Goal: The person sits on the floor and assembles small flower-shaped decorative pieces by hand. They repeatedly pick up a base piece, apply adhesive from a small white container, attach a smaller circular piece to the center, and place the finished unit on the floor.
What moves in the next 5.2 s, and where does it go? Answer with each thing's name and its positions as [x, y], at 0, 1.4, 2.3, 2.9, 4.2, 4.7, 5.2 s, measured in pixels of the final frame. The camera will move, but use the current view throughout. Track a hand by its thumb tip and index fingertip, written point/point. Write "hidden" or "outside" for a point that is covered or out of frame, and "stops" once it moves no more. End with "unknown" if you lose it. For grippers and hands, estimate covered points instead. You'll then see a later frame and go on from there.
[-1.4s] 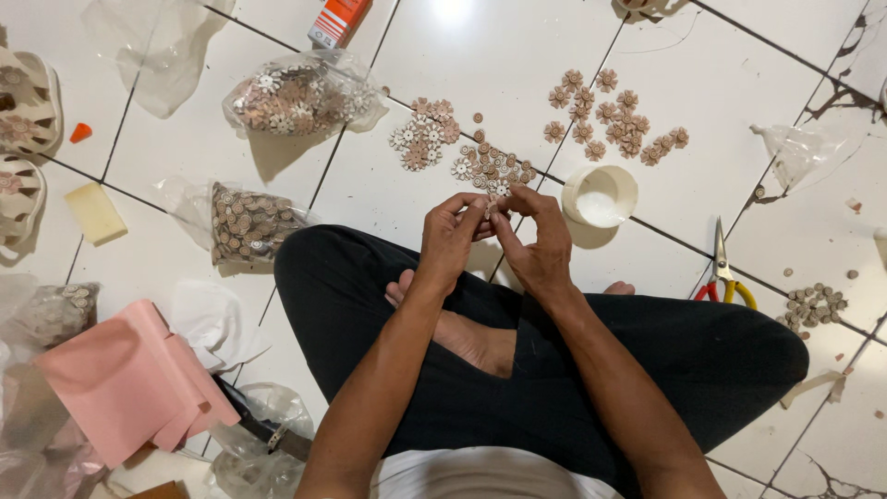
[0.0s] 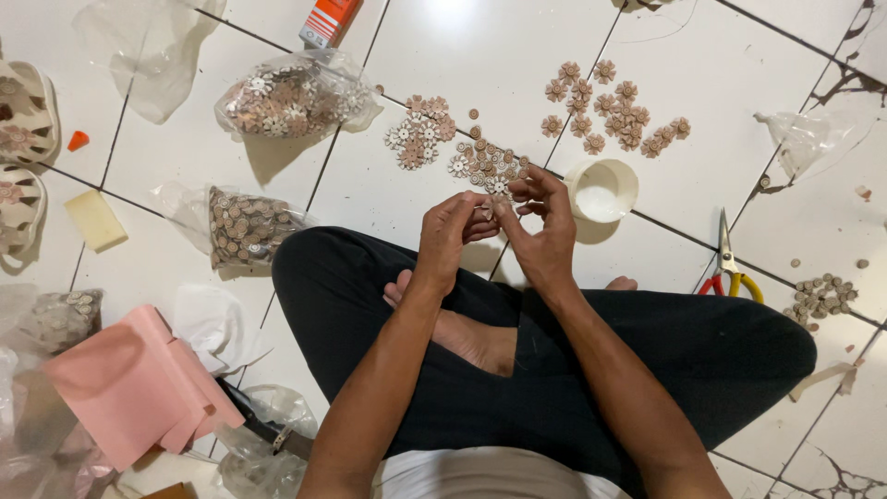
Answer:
pink flower-shaped piece: [491, 205] [495, 217] [507, 209] [618, 158] [672, 151] stops
left hand: [469, 194]/[493, 201] [505, 228]/[517, 225] [495, 213]/[500, 217] [494, 212]/[493, 208] [441, 185]/[449, 190] [480, 193]/[488, 200] [483, 192]/[491, 191]
right hand: [499, 207]/[529, 168] [505, 208]/[516, 171] [517, 204]/[530, 168] [623, 156]/[650, 126] [509, 192]/[516, 148] [512, 192]/[512, 157] [575, 202]/[594, 175]

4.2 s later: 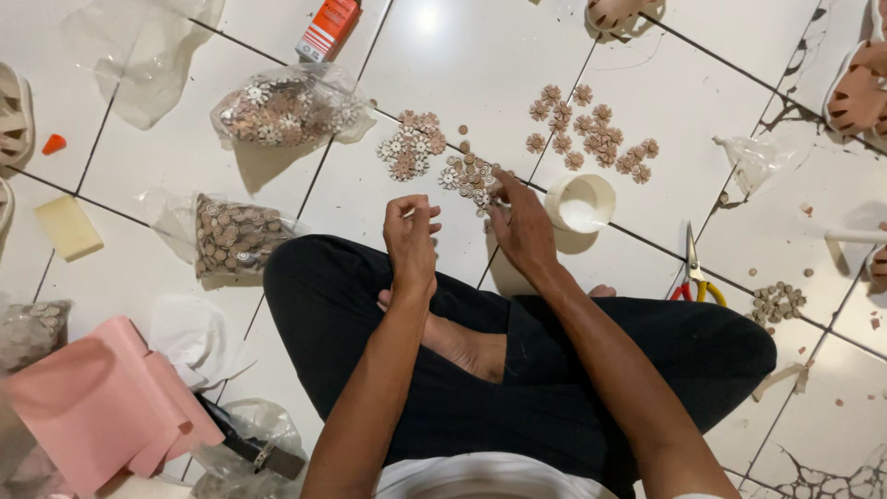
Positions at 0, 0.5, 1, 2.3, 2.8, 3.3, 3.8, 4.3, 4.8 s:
pink flower-shaped piece: hidden hidden [475, 218] [477, 214] [478, 216] [464, 208] [456, 201] [469, 210] [479, 214]
small round center disc: hidden hidden hidden hidden hidden hidden [478, 212] [502, 208] [486, 215]
left hand: [424, 200]/[432, 205] [462, 209]/[469, 216] [465, 208]/[472, 207] [470, 211]/[480, 209] [472, 213]/[481, 211] [450, 203]/[460, 199] [442, 198]/[450, 195] [456, 205]/[467, 202] [467, 212]/[476, 209]
right hand: [489, 209]/[496, 167] [493, 208]/[493, 175] [552, 219]/[568, 194] [491, 239]/[483, 216] [492, 239]/[483, 214] [510, 223]/[521, 196] [486, 227]/[484, 200] [501, 221]/[520, 191] [489, 223]/[508, 191]

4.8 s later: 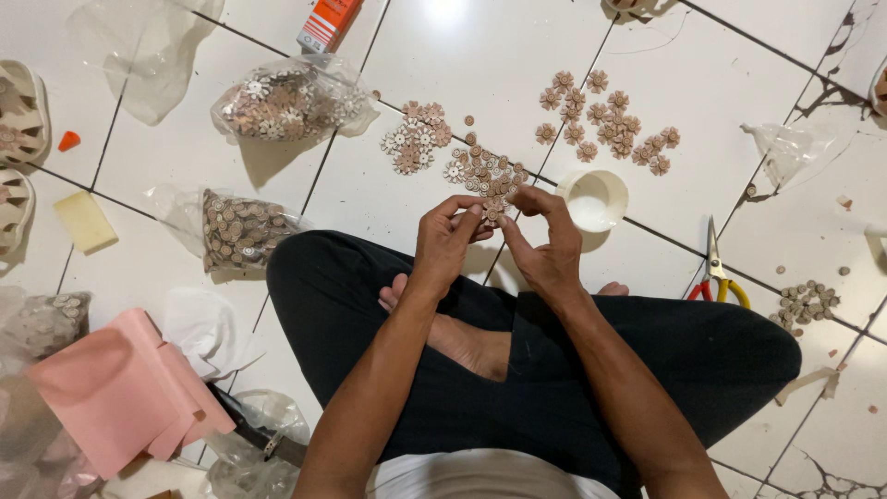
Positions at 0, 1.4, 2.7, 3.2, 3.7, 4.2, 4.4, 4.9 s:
pink flower-shaped piece: [492, 209] [501, 213] [666, 163] [638, 172] stops
pink flower-shaped piece: hidden hidden hidden hidden [465, 164] [466, 199] [481, 202] [474, 209]
left hand: [479, 207]/[489, 204] [493, 219]/[492, 212] [485, 219]/[485, 202] [449, 191]/[451, 219] [429, 186]/[441, 206] [459, 191]/[467, 196] [467, 198]/[477, 202] [468, 203]/[476, 199]
right hand: [502, 219]/[522, 186] [515, 210]/[529, 179] [656, 157]/[690, 133] [682, 162]/[712, 135] [473, 170]/[478, 130] [468, 200]/[476, 157] [502, 218]/[506, 186] [560, 207]/[578, 194]

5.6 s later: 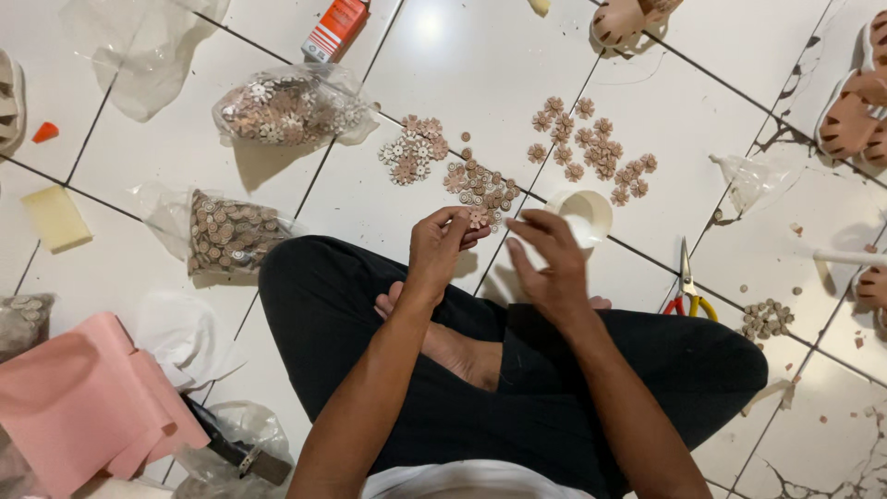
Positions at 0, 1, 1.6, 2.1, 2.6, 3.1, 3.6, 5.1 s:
small round center disc: hidden hidden hidden hidden hidden [497, 217] [498, 217] [478, 231]
right hand: [516, 242]/[517, 224] [495, 242]/[492, 224] [496, 241]/[496, 220] [485, 244]/[481, 222] [492, 230]/[503, 201] [492, 223]/[500, 198] [498, 231]/[519, 203] [490, 231]/[512, 198]

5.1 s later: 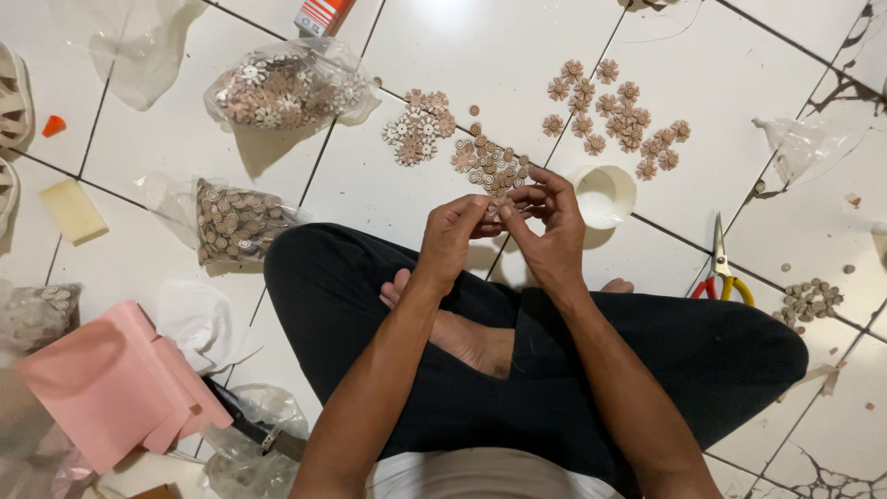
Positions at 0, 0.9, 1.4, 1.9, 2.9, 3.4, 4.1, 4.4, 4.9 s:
pink flower-shaped piece: [495, 209] [498, 211] [644, 140] stops
round white plastic lid: hidden hidden hidden hidden hidden hidden [690, 398] [690, 398] [656, 360]
left hand: [483, 196]/[505, 206] [476, 194]/[500, 211] [490, 208]/[496, 201] [522, 227]/[520, 239] [714, 457]/[754, 451] [490, 97]/[510, 83] [204, 57]/[210, 35] [190, 105]/[216, 86] [549, 218]/[548, 137]
right hand: [507, 209]/[531, 173] [514, 207]/[532, 174] [640, 131]/[668, 103] [748, 192]/[746, 165] outside [632, 302]/[645, 293] [637, 323]/[663, 299] [644, 302]/[676, 281] [772, 293]/[770, 263]

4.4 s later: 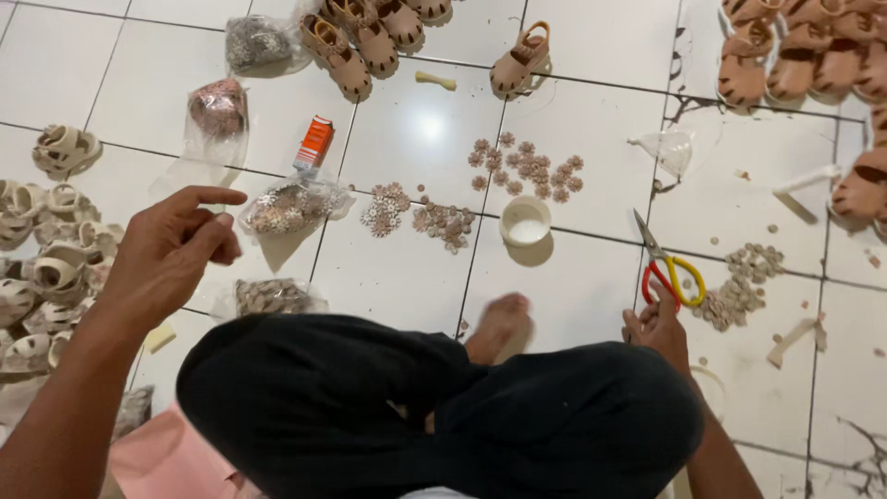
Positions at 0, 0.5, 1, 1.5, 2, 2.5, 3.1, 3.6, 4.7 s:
round white plastic lid: [703, 394] [643, 358] [581, 319] [514, 279] [464, 276] [467, 277] [468, 277] [477, 291] [617, 246]
left hand: [229, 220]/[244, 208] [506, 256]/[487, 198] [526, 266]/[507, 227] [466, 244]/[525, 252] [430, 239]/[472, 236] [437, 242]/[475, 241] [430, 238]/[476, 238] [444, 247]/[492, 251] [400, 208]/[400, 199]
right hand: [629, 315]/[651, 289] [694, 261]/[688, 240] [667, 386]/[703, 363] [510, 308]/[553, 258] [488, 310]/[458, 272] [479, 321]/[466, 303] [458, 326]/[453, 293] [497, 308]/[492, 284] [591, 249]/[588, 257]

